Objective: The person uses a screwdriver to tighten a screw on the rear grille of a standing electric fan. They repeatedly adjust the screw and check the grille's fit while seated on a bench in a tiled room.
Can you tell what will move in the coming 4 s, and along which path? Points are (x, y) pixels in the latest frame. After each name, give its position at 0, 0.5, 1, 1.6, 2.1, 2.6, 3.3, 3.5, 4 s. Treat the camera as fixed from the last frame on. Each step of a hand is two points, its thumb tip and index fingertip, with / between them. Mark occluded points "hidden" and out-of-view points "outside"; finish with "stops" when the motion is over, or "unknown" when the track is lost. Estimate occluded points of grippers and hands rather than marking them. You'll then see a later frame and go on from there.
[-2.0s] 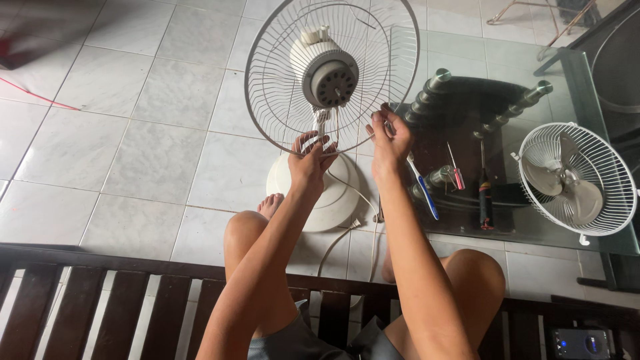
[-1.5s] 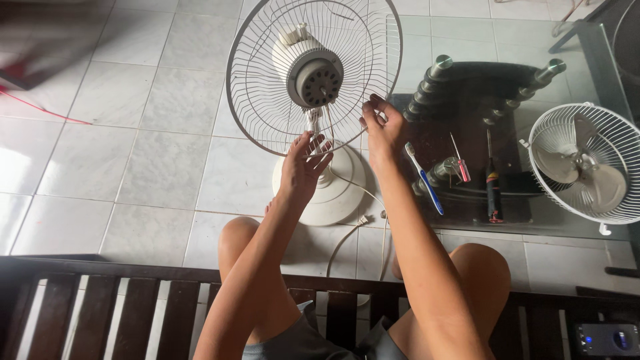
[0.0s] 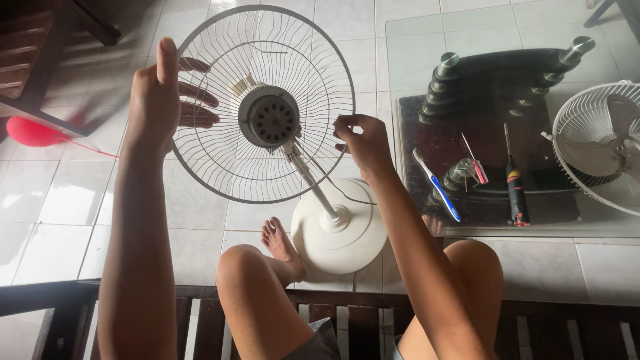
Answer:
left hand: (163, 37)/(204, 67) (160, 41)/(199, 76) (163, 55)/(212, 86) (184, 65)/(220, 97) (173, 63)/(213, 95) (184, 62)/(221, 95) stops
right hand: (336, 124)/(335, 124) (334, 117)/(333, 111) (340, 114)/(339, 109) (347, 123)/(350, 119) (302, 141)/(303, 136) (305, 141)/(307, 136) (304, 144)/(307, 138) (304, 143)/(306, 137) (304, 142)/(308, 132)

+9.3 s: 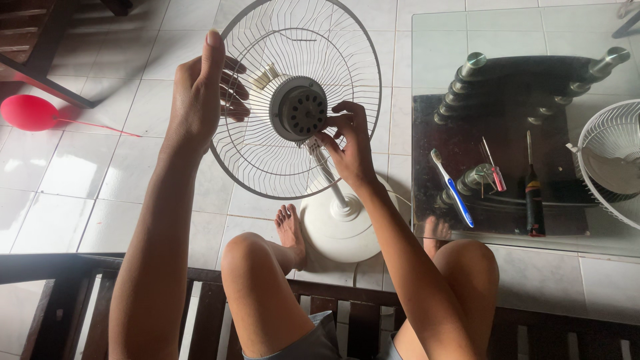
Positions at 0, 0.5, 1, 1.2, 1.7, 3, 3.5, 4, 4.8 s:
white standing fan with wire rear grille: (300, 110) (301, 111) (302, 111) (301, 111) (299, 112) (321, 150) (331, 161) (334, 169) (334, 169)
black and yellow screwdriver: (533, 190) (533, 190) (533, 190) (533, 190) (533, 190) (533, 190) (533, 190) (533, 190) (532, 176)
small metal screw: hidden hidden hidden hidden hidden hidden hidden (394, 212) (383, 204)
left hand: (207, 37)/(242, 76) (207, 37)/(243, 77) (205, 43)/(242, 80) (205, 42)/(241, 80) (199, 44)/(237, 81) (251, 100)/(268, 123) (276, 129)/(276, 121) (394, 224)/(396, 203) (369, 205)/(379, 200)
right hand: (316, 135)/(322, 123) (318, 134)/(323, 125) (317, 135)/(322, 123) (318, 133)/(321, 124) (345, 123)/(344, 118) (439, 113)/(438, 108) (418, 167)/(423, 158) (401, 210)/(398, 201) (524, 188)/(542, 177)

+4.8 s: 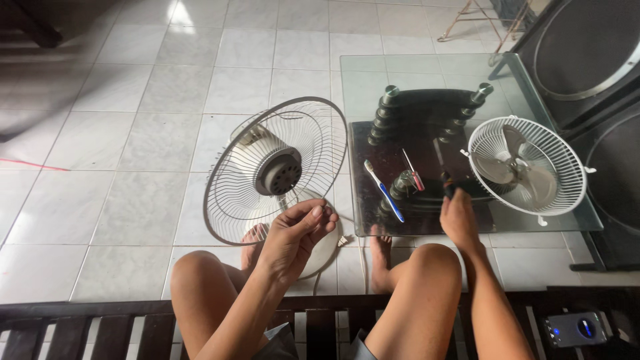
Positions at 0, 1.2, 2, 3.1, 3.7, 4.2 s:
black and yellow screwdriver: (447, 182) (363, 289) (349, 294) (332, 301) (343, 296) (340, 288)
small metal screw: (327, 208) (307, 228) (304, 216) (307, 231) (323, 229) (311, 222)
left hand: (315, 210)/(324, 206) (300, 223)/(309, 221) (296, 220)/(313, 213) (291, 229)/(315, 223) (238, 152)/(220, 128) (243, 138)/(239, 134)
right hand: (444, 193)/(455, 183) (386, 318)/(385, 286) (372, 328)/(359, 292) (348, 326)/(329, 301) (357, 324)/(341, 298) (356, 318)/(343, 295)

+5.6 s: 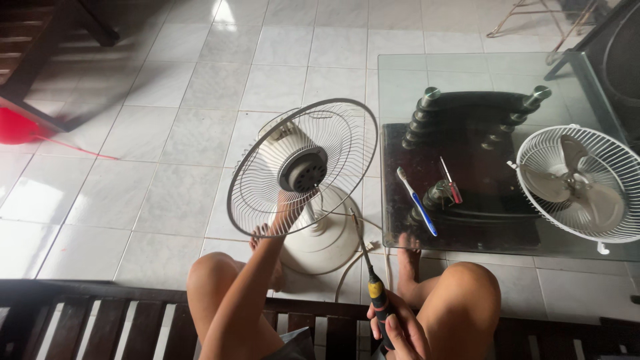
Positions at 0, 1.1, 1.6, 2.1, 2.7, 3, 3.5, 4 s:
white standing fan with wire rear grille: (304, 172) (295, 137) (284, 120) (296, 123) (301, 124) stops
black and yellow screwdriver: (375, 287) (360, 236) (346, 213) (346, 212) (345, 208) stops
small metal screw: (352, 211) (322, 170) (301, 142) (307, 144) stops
left hand: (317, 187)/(311, 172) (320, 172)/(312, 163) (314, 164)/(304, 152) (320, 168)/(311, 156) stops
right hand: (391, 320)/(377, 294) (381, 265)/(367, 248) (363, 240)/(355, 216) (362, 236)/(356, 214) (359, 230)/(352, 209) stops

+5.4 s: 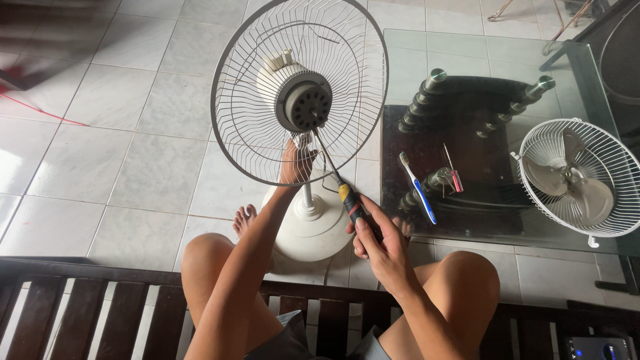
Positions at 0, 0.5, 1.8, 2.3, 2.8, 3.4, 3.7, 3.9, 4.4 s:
white standing fan with wire rear grille: (306, 104) (308, 105) (304, 96) (303, 94) (309, 92) (307, 95) (301, 94) stops
black and yellow screwdriver: (345, 192) (347, 191) (482, 174) (480, 184) (472, 193) stops
right hand: (356, 222)/(353, 194) (360, 222)/(358, 195) (483, 189)/(497, 182) (479, 201)/(495, 199) (356, 132)/(359, 128) (307, 119)/(312, 119) (344, 116)/(347, 113) (365, 127)/(367, 124) (347, 132)/(348, 131)

